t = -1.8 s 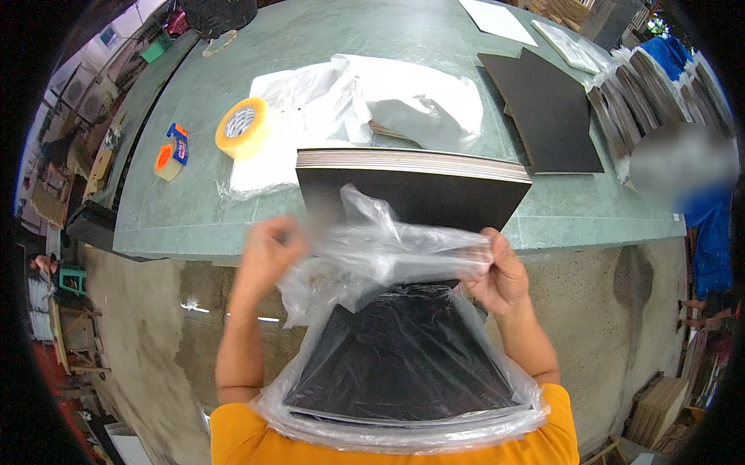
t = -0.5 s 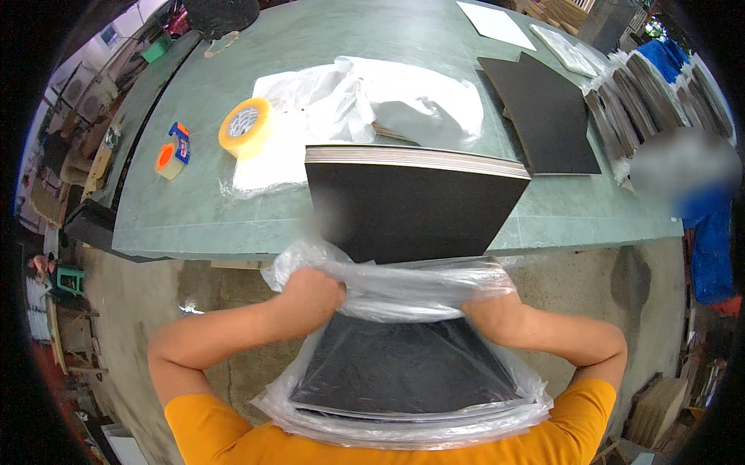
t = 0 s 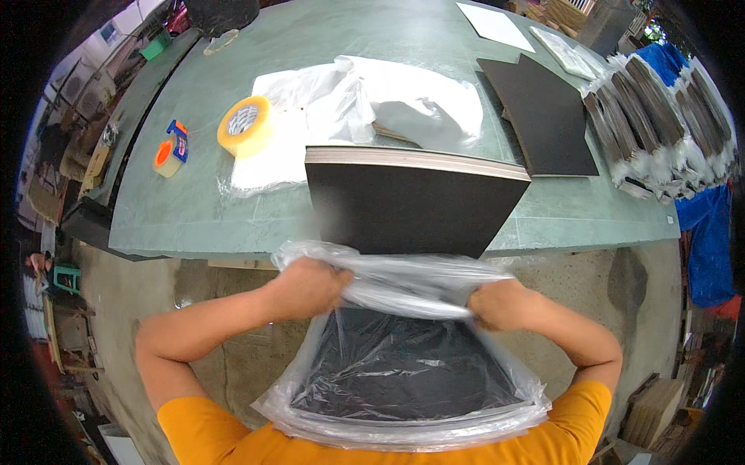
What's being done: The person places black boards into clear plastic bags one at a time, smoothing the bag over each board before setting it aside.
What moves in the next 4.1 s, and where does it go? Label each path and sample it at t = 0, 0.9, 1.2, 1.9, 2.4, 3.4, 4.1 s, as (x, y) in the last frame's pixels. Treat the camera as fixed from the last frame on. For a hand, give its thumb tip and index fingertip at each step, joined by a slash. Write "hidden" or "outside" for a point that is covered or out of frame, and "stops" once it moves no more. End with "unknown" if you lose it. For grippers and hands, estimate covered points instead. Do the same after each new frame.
black and white board: (413, 213) (407, 283) (408, 298) (403, 361) (408, 358) stops
clear plastic bag: (407, 285) (407, 274) (408, 297) (402, 361) (408, 358) stops
clear plastic bag: (300, 253) (259, 273) (288, 290) (274, 291) (420, 236) (389, 263) (414, 269)
left hand: (338, 312)/(336, 305) (276, 261)/(293, 225) (323, 289)/(329, 284) (372, 341)/(378, 336) (417, 238)/(421, 214) (340, 246)/(334, 251) (385, 236)/(386, 248)
right hand: (477, 311)/(473, 296) (543, 280)/(533, 263) (457, 286)/(455, 288) (433, 348)/(412, 337) (411, 277)/(406, 267) (459, 258)/(451, 269) (437, 313)/(418, 309)

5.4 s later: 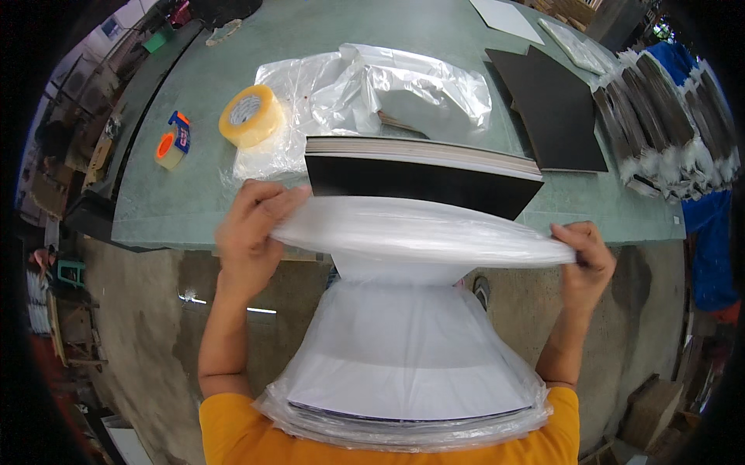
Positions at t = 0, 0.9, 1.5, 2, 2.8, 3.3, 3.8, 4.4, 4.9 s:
black and white board: (413, 250) (406, 348) stops
clear plastic bag: (419, 230) (406, 348) stops
clear plastic bag: hidden hidden (436, 89) (439, 84) (307, 55) (309, 274) (375, 240) (406, 240) (414, 263)
left hand: (282, 222)/(303, 188) (369, 366)/(396, 354) (414, 98)/(419, 81) (422, 68)/(421, 66) (257, 18)/(268, 15) (359, 290)/(365, 278) (340, 195)/(351, 195) (360, 255)/(351, 241) (247, 248)/(250, 251)
right hand: (552, 256)/(554, 223) (438, 355)/(411, 345) (416, 304)/(406, 296) (470, 332)/(438, 318) (507, 123)/(501, 121) (412, 328)/(407, 272) (440, 293)/(418, 249) (452, 245)/(446, 252) (546, 239)/(529, 240)

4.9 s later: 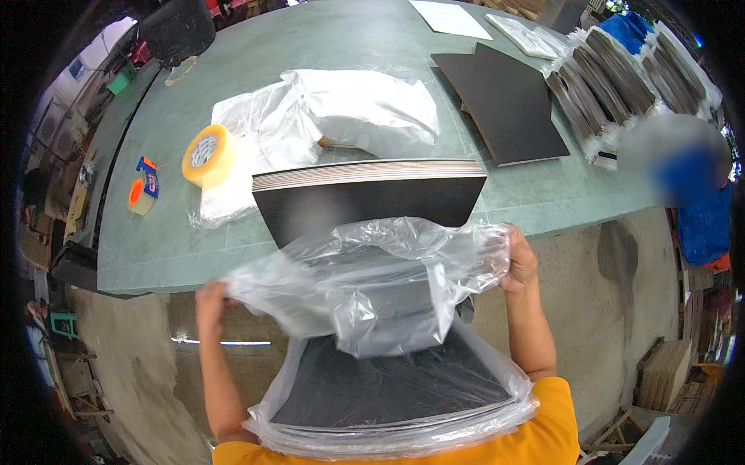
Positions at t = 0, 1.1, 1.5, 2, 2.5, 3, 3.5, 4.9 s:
black and white board: (372, 207) (372, 207) (372, 207) (372, 207) (360, 247) (367, 299) (392, 350) (388, 377)
clear plastic bag: (378, 279) (392, 276) (420, 308) (372, 289) (355, 224) (364, 292) (391, 350) (387, 379)
clear plastic bag: hidden (282, 290) (296, 342) (253, 285) (267, 295) (242, 320) (266, 303) (358, 285)
left hand: (225, 284)/(228, 286) (386, 321)/(384, 310) (335, 308)/(348, 310) (311, 326)/(303, 320) (237, 215)/(245, 176) (254, 297)/(258, 268) (315, 305)/(312, 301) (354, 248)/(340, 249)
right hand: (503, 237)/(486, 240) (410, 291)/(398, 245) (450, 282)/(417, 294) (458, 281)/(457, 266) (488, 221)/(472, 177) (525, 276)/(523, 262) (445, 285)/(444, 282) (394, 296)/(390, 271)

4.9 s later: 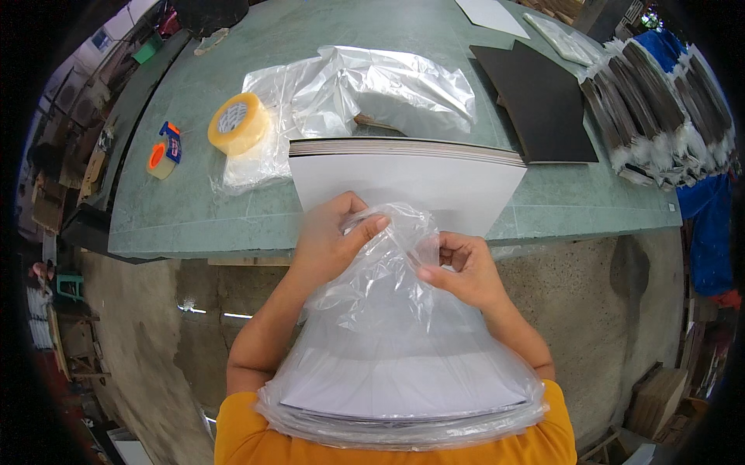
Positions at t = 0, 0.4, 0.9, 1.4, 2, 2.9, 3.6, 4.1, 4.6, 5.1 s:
black and white board: (407, 188) (407, 188) (407, 188) (407, 188) (407, 188) (405, 225) (402, 312) (407, 347) (401, 341) (401, 341)
clear plastic bag: (384, 265) (414, 278) (420, 262) (422, 280) (457, 303) (407, 197) (402, 312) (407, 347) (401, 341) (401, 341)
clear plastic bag: hidden hidden hidden hidden hidden hidden hidden hidden (416, 79) (361, 27)
pile of clear plastic bags: (403, 90) (403, 90) (403, 90) (403, 90) (403, 90) (403, 90) (403, 90) (403, 90) (420, 85) (425, 95)
left hand: (384, 226)/(370, 226) (416, 264)/(399, 260) (400, 265)/(395, 268) (430, 322)/(423, 297) (360, 295)/(369, 303) (271, 205)/(294, 155) (321, 281)/(323, 277) (350, 307)/(353, 293) (412, 80)/(397, 77) outside/(333, 5)
right hand: (421, 280)/(417, 254) (436, 244)/(431, 256) (442, 235)/(433, 252) (471, 261)/(469, 235) (451, 337)/(428, 341) (536, 225)/(530, 178) (469, 276)/(465, 274) (464, 302)/(454, 298) (450, 86)/(447, 86) (473, 83)/(478, 83)

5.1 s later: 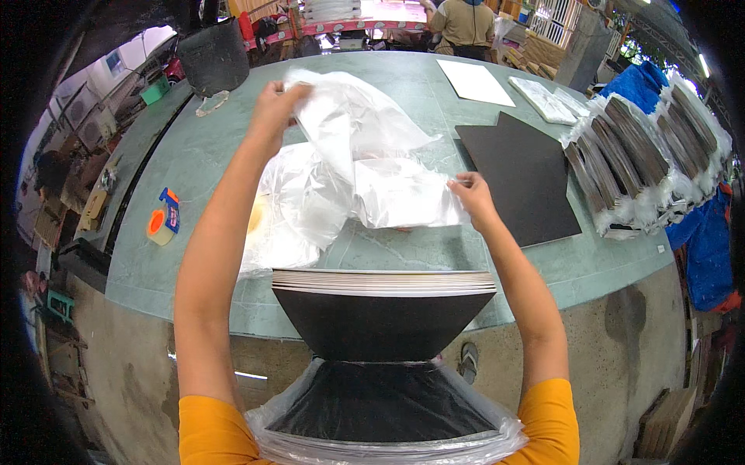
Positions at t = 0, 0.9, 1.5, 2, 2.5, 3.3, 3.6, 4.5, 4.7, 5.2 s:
clear plastic bag: (343, 128) (310, 366) (377, 336) (361, 329) (373, 342) (355, 328) (375, 314) (377, 332) (376, 329) (359, 359)
clear plastic bag: hidden hidden hidden hidden hidden hidden hidden (265, 354) (278, 348) (189, 363)
clear plastic bag: hidden hidden hidden hidden (327, 337) (285, 152) (287, 203) stops
pile of clear plastic bags: (405, 192) (387, 194) (383, 200) stops
left hand: (325, 97)/(317, 102) (282, 381)/(281, 343) (360, 329)/(340, 305) (387, 363)/(362, 355) (288, 316)/(284, 296) (378, 178)/(371, 167) (384, 379)/(372, 330) (391, 374)/(378, 365) (376, 370)/(371, 363) (232, 330)/(233, 334)
right hand: (452, 175)/(458, 172) (428, 165)/(424, 150) (404, 350)/(396, 331) (399, 339)/(389, 337) (430, 313)/(417, 316) (437, 340)/(426, 336) (433, 360)/(421, 342) (400, 344)/(403, 354) (418, 344)/(410, 346) (431, 356)/(422, 354)

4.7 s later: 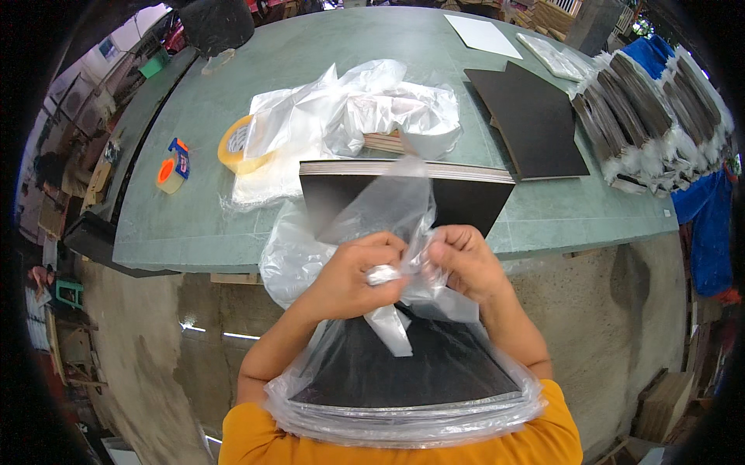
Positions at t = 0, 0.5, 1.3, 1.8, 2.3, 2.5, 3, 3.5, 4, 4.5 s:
black and white board: (407, 215) (407, 215) (407, 215) (407, 215) (407, 215) (407, 215) (397, 257) (405, 314) (405, 361) (397, 352)
clear plastic bag: (396, 232) (379, 263) (449, 262) (436, 310) (418, 284) (344, 241) (398, 237) (405, 313) (404, 360) (397, 351)
clear plastic bag: (293, 258) (196, 284) (257, 251) (287, 279) (255, 266) (286, 278) (276, 276) (298, 338) (298, 336) (288, 289)
left hand: (396, 280)/(391, 273) (244, 245)/(246, 248) (420, 316)/(418, 300) (353, 329)/(366, 314) (334, 340)/(327, 337) (248, 202)/(240, 191) (282, 226)/(299, 199) (325, 294)/(328, 297) (327, 313)/(329, 304) (349, 356)/(352, 348)
right hand: (440, 246)/(431, 250) (453, 259)/(444, 259) (451, 263)/(448, 223) (458, 335)/(442, 337) (512, 247)/(504, 232) (497, 256)/(487, 230) (540, 255)/(539, 231) (466, 289)/(462, 294) (471, 300)/(466, 304) (487, 351)/(453, 347)

